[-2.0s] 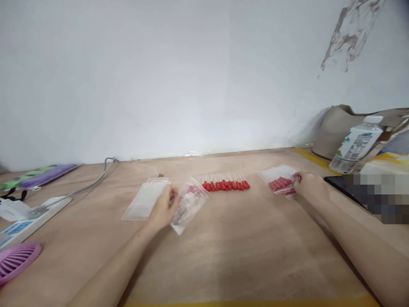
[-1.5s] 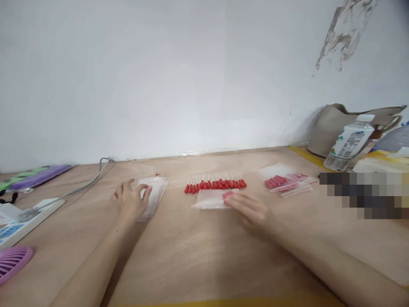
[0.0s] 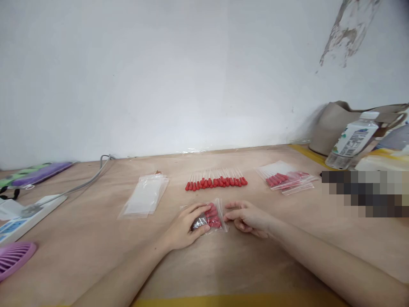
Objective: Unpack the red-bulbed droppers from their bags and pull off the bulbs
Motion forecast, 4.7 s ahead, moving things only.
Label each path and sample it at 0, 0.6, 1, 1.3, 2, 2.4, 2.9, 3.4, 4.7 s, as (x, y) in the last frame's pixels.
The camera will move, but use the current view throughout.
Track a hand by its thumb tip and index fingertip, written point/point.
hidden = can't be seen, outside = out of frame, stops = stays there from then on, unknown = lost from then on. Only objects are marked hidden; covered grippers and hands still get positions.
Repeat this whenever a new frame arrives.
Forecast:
left hand: (209, 227)/(213, 207) (209, 227)/(214, 207) (209, 223)/(215, 206) (213, 216)/(224, 213) (211, 217)/(226, 214) (212, 217)/(225, 213) (212, 217)/(224, 216) (212, 218)/(223, 217) (215, 217)/(221, 219)
right hand: (226, 216)/(222, 207) (230, 221)/(217, 214) (224, 219)/(221, 218) (226, 220)/(225, 226) (224, 221)/(222, 226) (223, 222)/(222, 225) (224, 221)/(227, 227) (224, 220)/(226, 225) (223, 224)/(220, 227)

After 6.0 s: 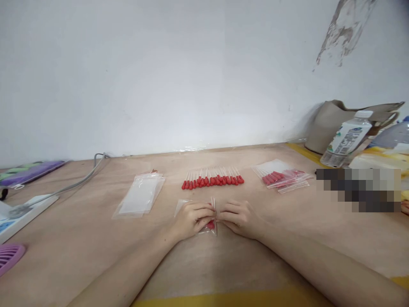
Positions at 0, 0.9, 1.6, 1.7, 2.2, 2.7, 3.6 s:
clear zip bag: (196, 217) (196, 216) (197, 215) (200, 215) (199, 211) stops
bunch of red-bulbed droppers: hidden hidden hidden hidden (203, 209) (205, 207) (220, 198)
left hand: (212, 217)/(217, 218) (214, 220)/(215, 219) (200, 208)/(207, 206) (201, 211)/(208, 204) (203, 221)/(202, 197) (203, 221)/(202, 199) (203, 221)/(202, 201)
right hand: (220, 219)/(218, 221) (219, 219)/(218, 223) (219, 211)/(217, 213) (218, 209)/(215, 213) (209, 216)/(210, 206) (210, 207)/(210, 206) (224, 200)/(224, 194)

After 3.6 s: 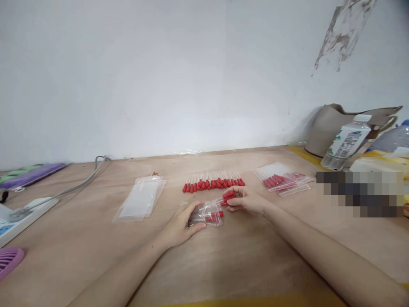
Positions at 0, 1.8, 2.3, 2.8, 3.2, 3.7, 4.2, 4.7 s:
bunch of red-bulbed droppers: (221, 201) hidden hidden (188, 184) (186, 185) stops
bunch of red-bulbed droppers: (209, 218) (207, 217) (207, 217) (207, 217) (207, 218) (207, 220) (206, 218) (220, 211)
right hand: (225, 203)/(225, 197) (231, 203)/(225, 199) (230, 206)/(226, 203) (229, 211)/(225, 212) (222, 220)/(218, 213) (219, 222)/(217, 218) (214, 217)/(206, 215) (227, 208)/(226, 204)

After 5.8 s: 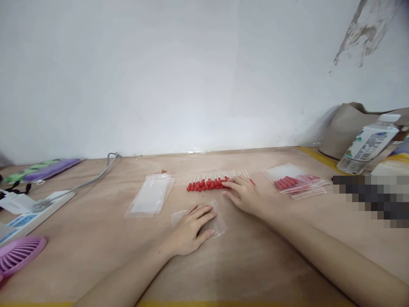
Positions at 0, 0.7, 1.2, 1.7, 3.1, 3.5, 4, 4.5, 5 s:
clear zip bag: (201, 221) (201, 226) (198, 215) (152, 193) (143, 204) stops
clear zip bag: (285, 178) (285, 178) (286, 176) (283, 176) (219, 230) (216, 232) (213, 231) (212, 228) (209, 228)
left hand: (213, 232)/(219, 214) (199, 209)/(199, 204) (190, 203)/(185, 205) (145, 193)/(137, 190) (217, 233)/(221, 211) (229, 219)/(239, 218) (230, 230)/(240, 230) (230, 227)/(230, 231) (219, 213)/(226, 216)
right hand: (226, 192)/(222, 185) (244, 209)/(240, 205) (281, 187)/(282, 183) (280, 177)/(278, 178) (233, 217)/(240, 225) (240, 229)/(238, 228) (241, 225)/(237, 230) (241, 223)/(239, 230) (239, 231)/(237, 231)

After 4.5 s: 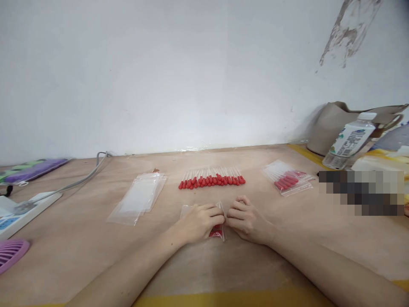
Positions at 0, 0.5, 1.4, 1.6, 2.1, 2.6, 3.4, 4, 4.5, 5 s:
clear zip bag: (132, 203) (132, 203) (132, 203) (132, 203) (132, 203) (132, 203) (132, 203) (139, 193) stops
bunch of red-bulbed droppers: hidden hidden hidden hidden (207, 221) (209, 220) (238, 198) (211, 169) (188, 177) (199, 172)
left hand: (219, 222)/(219, 227) (208, 210)/(215, 212) (202, 227)/(205, 205) (203, 226)/(205, 205) (203, 226)/(205, 207) (204, 227)/(206, 209) (186, 210)/(193, 202) (154, 194)/(149, 186) (174, 178)/(178, 175) (183, 190)/(186, 173)
right hand: (230, 219)/(228, 226) (227, 226)/(226, 226) (221, 232)/(216, 215) (219, 227)/(217, 213) (215, 226)/(214, 221) (222, 220)/(218, 220) (248, 194)/(244, 194) (214, 171)/(214, 167) (186, 179)/(185, 181) (200, 172)/(196, 170)

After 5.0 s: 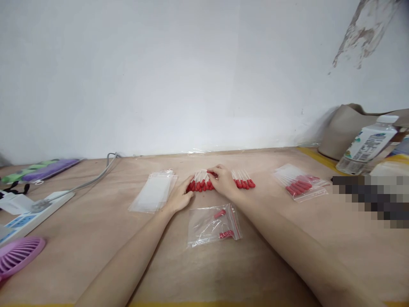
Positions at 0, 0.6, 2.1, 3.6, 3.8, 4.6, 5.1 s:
clear zip bag: (213, 225) (213, 225) (212, 222) (207, 218) (208, 217) (202, 220) (205, 228)
bunch of red-bulbed droppers: (219, 236) (219, 236) (217, 230) (244, 202) (259, 174) (243, 181) hidden
left hand: (191, 192)/(194, 175) (190, 190)/(192, 176) (215, 239)/(217, 209) (213, 244)/(215, 214) (212, 233)/(215, 214) (220, 239)/(227, 218) (201, 213)/(194, 213)
right hand: (210, 174)/(205, 172) (207, 184)/(208, 184) (225, 217)/(226, 216) (255, 199)/(248, 195) (266, 175)/(262, 173) (241, 186)/(238, 184) (276, 187)/(280, 185)

